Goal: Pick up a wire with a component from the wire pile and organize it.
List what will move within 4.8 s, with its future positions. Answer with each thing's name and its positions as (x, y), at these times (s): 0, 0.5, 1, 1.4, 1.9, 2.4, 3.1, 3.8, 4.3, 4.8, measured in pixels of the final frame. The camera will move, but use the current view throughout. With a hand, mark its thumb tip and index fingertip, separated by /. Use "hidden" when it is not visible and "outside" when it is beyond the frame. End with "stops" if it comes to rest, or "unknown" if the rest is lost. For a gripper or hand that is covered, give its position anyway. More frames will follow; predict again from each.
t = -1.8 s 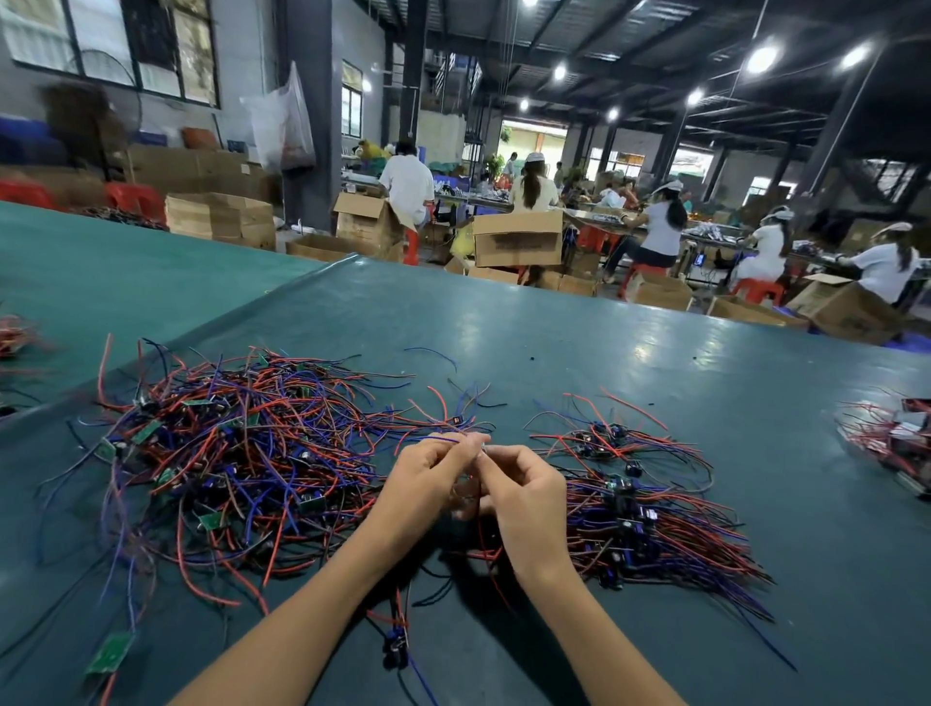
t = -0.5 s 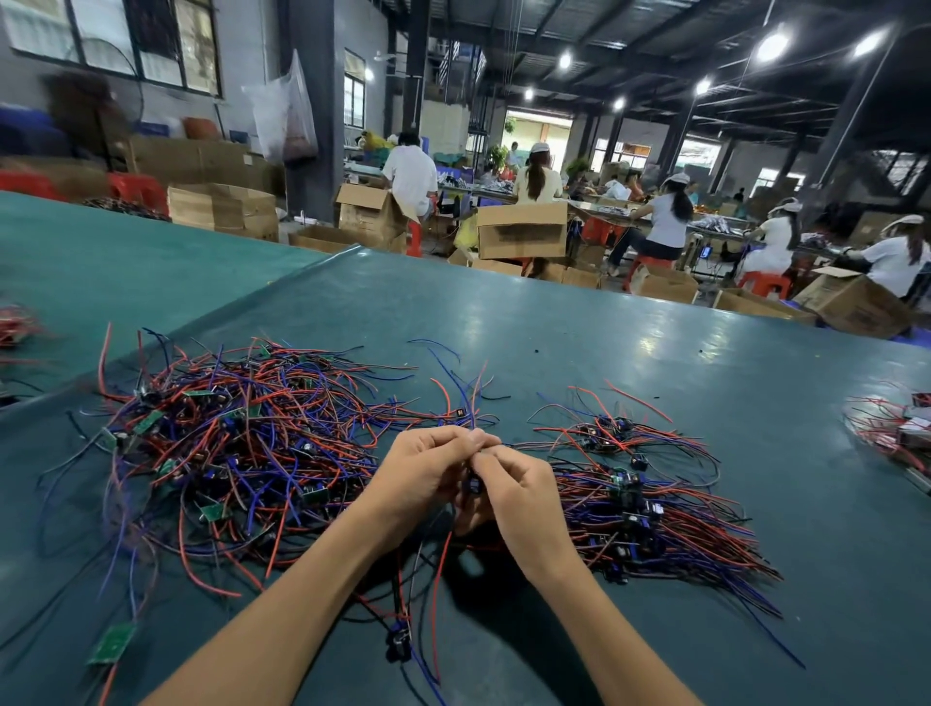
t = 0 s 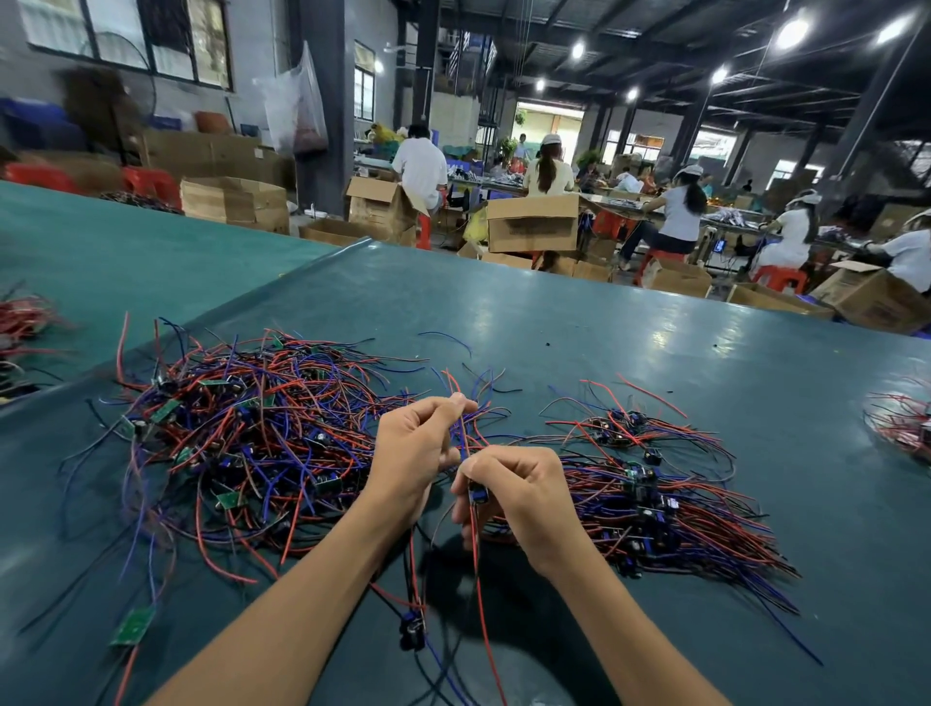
small circuit board with red, blue and black wires: (477, 492) (474, 501) (506, 454) (484, 411) (527, 427) (504, 461) (503, 465) (475, 416) (470, 413) (464, 418)
left hand: (459, 394)/(477, 412) (444, 375)/(463, 391) (511, 427)/(527, 428) (481, 407)/(484, 397) (513, 455)/(512, 422) (515, 440)/(518, 466) (511, 444)/(517, 473) (475, 396)/(501, 411) (465, 401)/(500, 417) (460, 414)/(507, 411)
right hand: (468, 469)/(458, 496) (461, 477)/(455, 505) (495, 424)/(473, 443) (496, 438)/(473, 416) (527, 407)/(518, 406) (501, 427)/(491, 434) (521, 362)/(521, 370) (526, 339)/(509, 370) (499, 425)/(484, 445) (495, 433)/(487, 452)

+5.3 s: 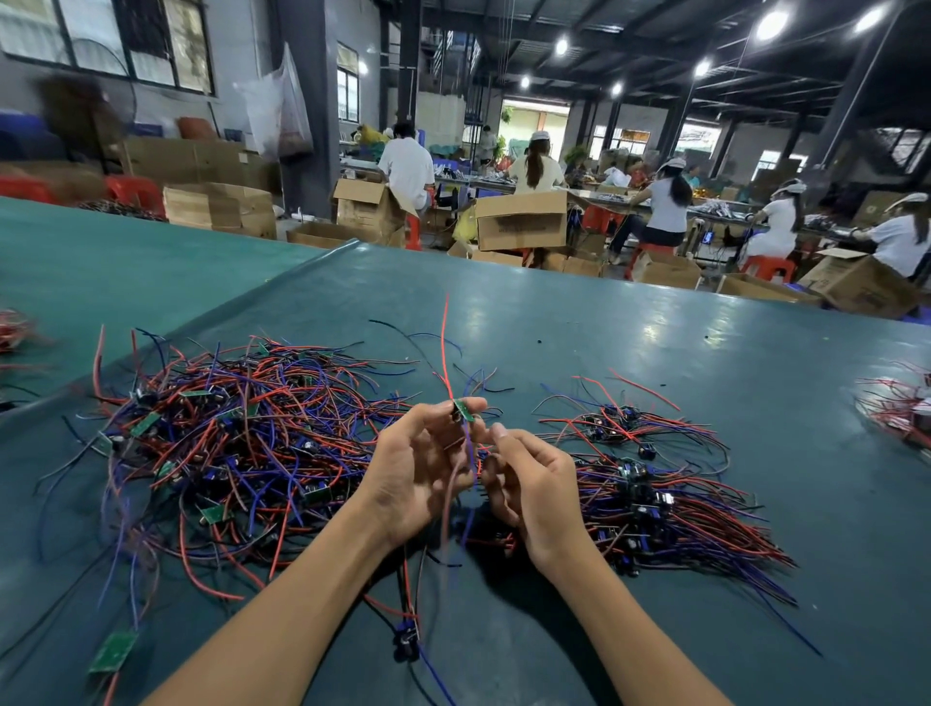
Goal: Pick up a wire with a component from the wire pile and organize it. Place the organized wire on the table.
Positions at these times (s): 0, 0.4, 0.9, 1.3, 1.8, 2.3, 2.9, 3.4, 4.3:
small circuit board with red, blue and black wires: (463, 412) (470, 403) (500, 418) (557, 407) (658, 458) (636, 466) hidden hidden hidden
left hand: (456, 407)/(488, 407) (473, 403)/(468, 409) (487, 421)/(492, 424) (487, 421)/(493, 419) (543, 465)/(542, 470) (514, 456)/(507, 475) (365, 371)/(367, 371) (440, 433)/(427, 436) (421, 443)/(425, 436)
right hand: (489, 425)/(469, 440) (480, 440)/(475, 431) (513, 415)/(503, 414) (578, 391)/(570, 396) (737, 417)/(719, 437) (701, 453)/(729, 473) (402, 496)/(412, 507) (415, 504)/(428, 519) (415, 502)/(423, 507)

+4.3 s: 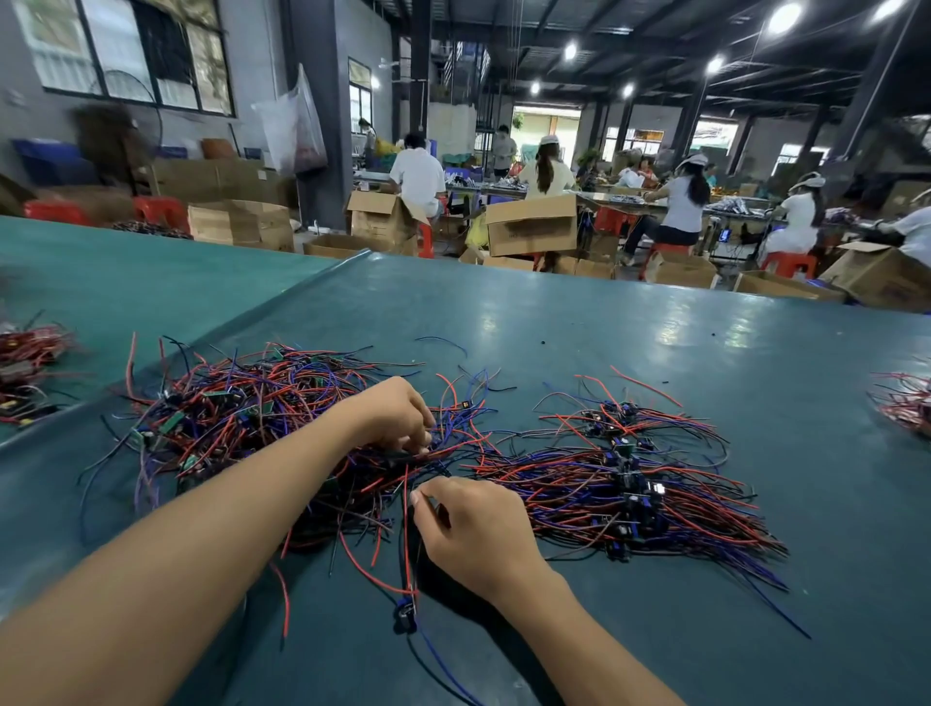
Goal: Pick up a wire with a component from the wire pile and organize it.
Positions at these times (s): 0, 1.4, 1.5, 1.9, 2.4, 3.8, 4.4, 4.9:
small circuit board with red, blue and black wires: hidden (454, 368) (463, 382) (594, 381) (605, 398) stops
small circuit board with red, blue and black wires: hidden hidden hidden hidden hidden (481, 334) (457, 405) (492, 444)
left hand: (422, 439)/(427, 432) (460, 377)/(450, 369) (477, 385)/(471, 376) (587, 384)/(567, 358) (431, 432)/(430, 421) (472, 337)/(494, 322) (460, 401)/(479, 398) (502, 454)/(521, 446)
right hand: (412, 491)/(421, 497) (416, 488)/(426, 503) (414, 488)/(425, 505) (430, 501)/(462, 520) (411, 492)/(423, 506) (438, 465)/(432, 466) (455, 453)/(445, 447) (499, 438)/(488, 438)

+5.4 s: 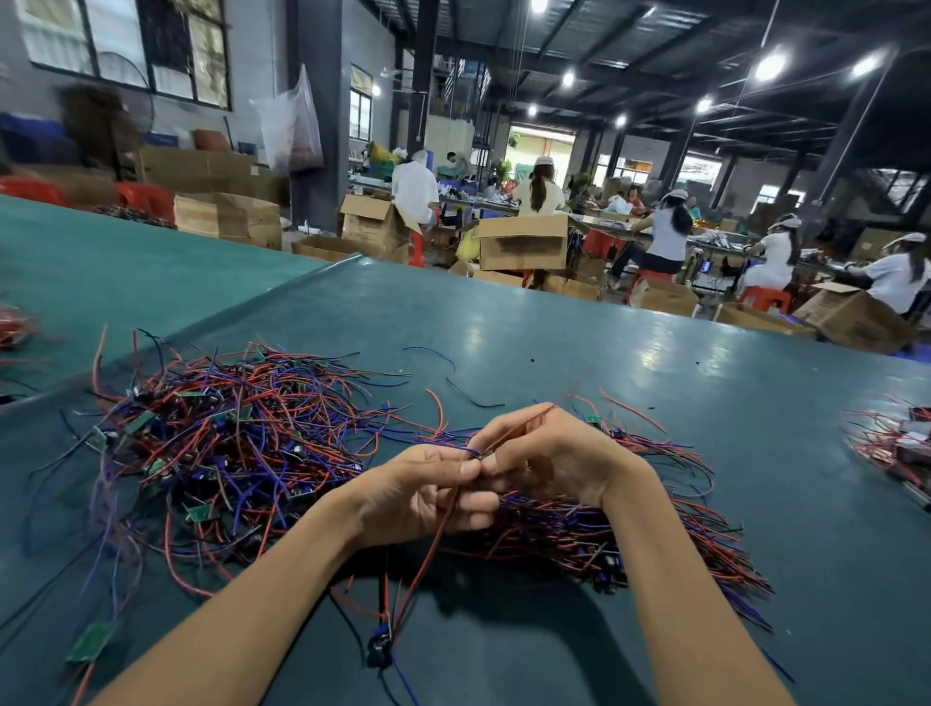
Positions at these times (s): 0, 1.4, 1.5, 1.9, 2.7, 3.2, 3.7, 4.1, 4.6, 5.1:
small circuit board with red, blue and black wires: (474, 459) (476, 443) (479, 447) (485, 468) (483, 470) (478, 461) (436, 411) (429, 405) (419, 391) (410, 395)
left hand: (489, 472)/(499, 471) (483, 451)/(502, 460) (487, 452)/(501, 464) (493, 464)/(506, 482) (493, 463)/(507, 482) (487, 450)/(506, 465) (436, 398)/(462, 399) (428, 399)/(445, 391) (414, 385)/(434, 374) (404, 387)/(418, 386)
right hand: (485, 474)/(470, 458) (463, 424)/(469, 449) (468, 428)/(475, 452) (501, 405)/(502, 427) (518, 379)/(510, 400) (524, 373)/(518, 370) (521, 344)/(513, 382) (428, 421)/(434, 440) (419, 413)/(423, 438) (434, 463)/(450, 491)

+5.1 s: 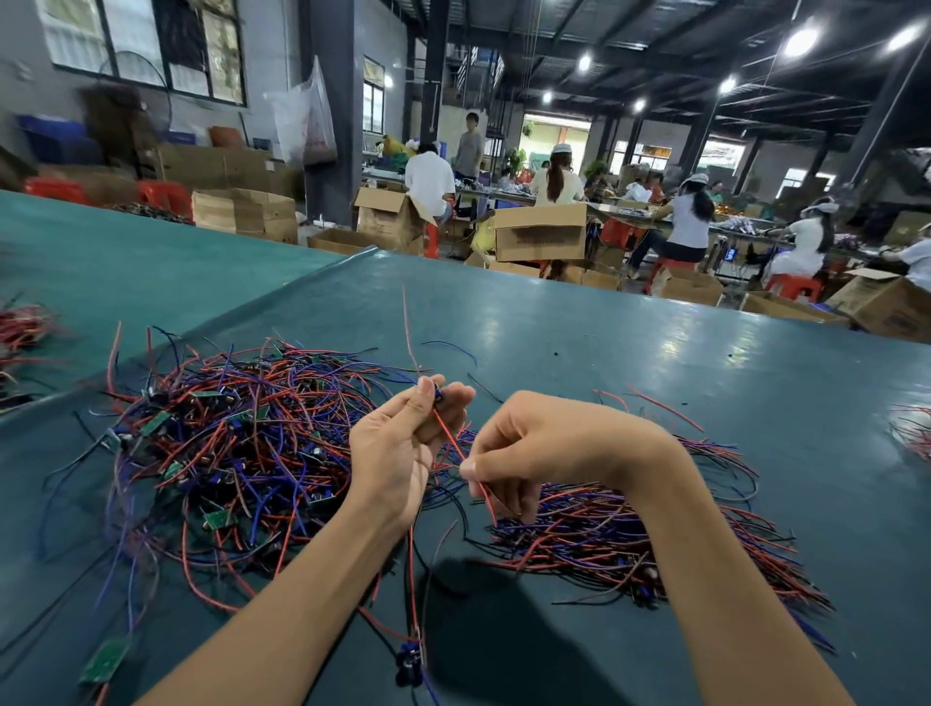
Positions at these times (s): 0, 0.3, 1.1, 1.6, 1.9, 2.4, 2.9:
small circuit board with red, blue and black wires: (435, 393) (434, 398) (452, 400) (461, 395) (469, 402) (460, 386) (595, 436)
left hand: (428, 384)/(443, 383) (427, 386)/(441, 385) (448, 400)/(472, 377) (459, 407)/(466, 364) (462, 396)/(466, 369) (442, 386)/(442, 373) (516, 449)/(519, 443)
right hand: (463, 467)/(481, 497) (486, 488)/(511, 513) (462, 408)/(465, 418) (443, 406)/(461, 426) (456, 407)/(450, 429) (474, 403)/(455, 424) (650, 426)/(664, 440)

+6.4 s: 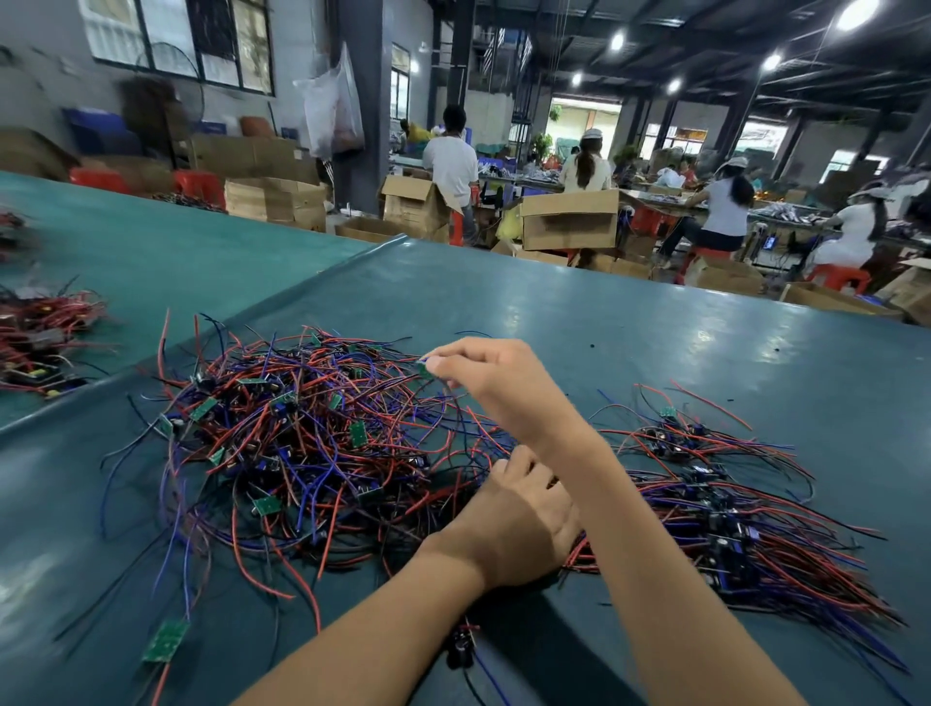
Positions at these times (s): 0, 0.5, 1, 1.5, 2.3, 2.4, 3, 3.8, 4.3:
small circuit board with red, blue and black wires: (425, 367) (561, 280) (527, 443) (541, 455) (531, 538) (544, 539) (571, 468) (557, 432) (552, 429)
left hand: (575, 508)/(566, 482) (557, 457)/(570, 439) (538, 404)/(553, 412) (553, 420)/(572, 446) (507, 409)/(521, 430) (504, 407)/(519, 428) (585, 441)/(599, 434) (560, 418)/(583, 457) (546, 411)/(575, 436)
right hand: (427, 361)/(419, 367) (572, 280)/(546, 275) (529, 465)/(536, 436) (537, 446)/(520, 465) (522, 512)/(514, 546) (527, 510)/(517, 544) (573, 429)/(543, 458) (558, 434)/(539, 446) (551, 440)/(545, 468)

